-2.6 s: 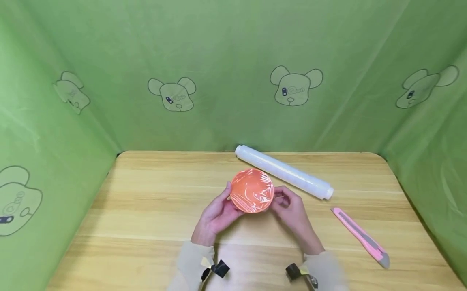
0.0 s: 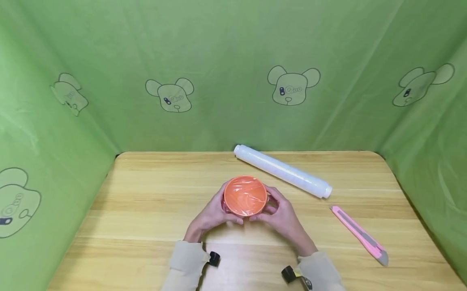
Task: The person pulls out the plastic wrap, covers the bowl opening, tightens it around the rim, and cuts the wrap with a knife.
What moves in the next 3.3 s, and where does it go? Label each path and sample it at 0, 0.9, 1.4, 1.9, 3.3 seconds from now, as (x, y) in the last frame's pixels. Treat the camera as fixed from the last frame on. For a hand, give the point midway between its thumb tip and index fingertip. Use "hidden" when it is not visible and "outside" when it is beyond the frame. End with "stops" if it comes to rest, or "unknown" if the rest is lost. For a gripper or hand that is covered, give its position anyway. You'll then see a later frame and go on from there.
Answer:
right hand: (265, 200) (263, 204) (275, 200) (276, 200) (268, 206)

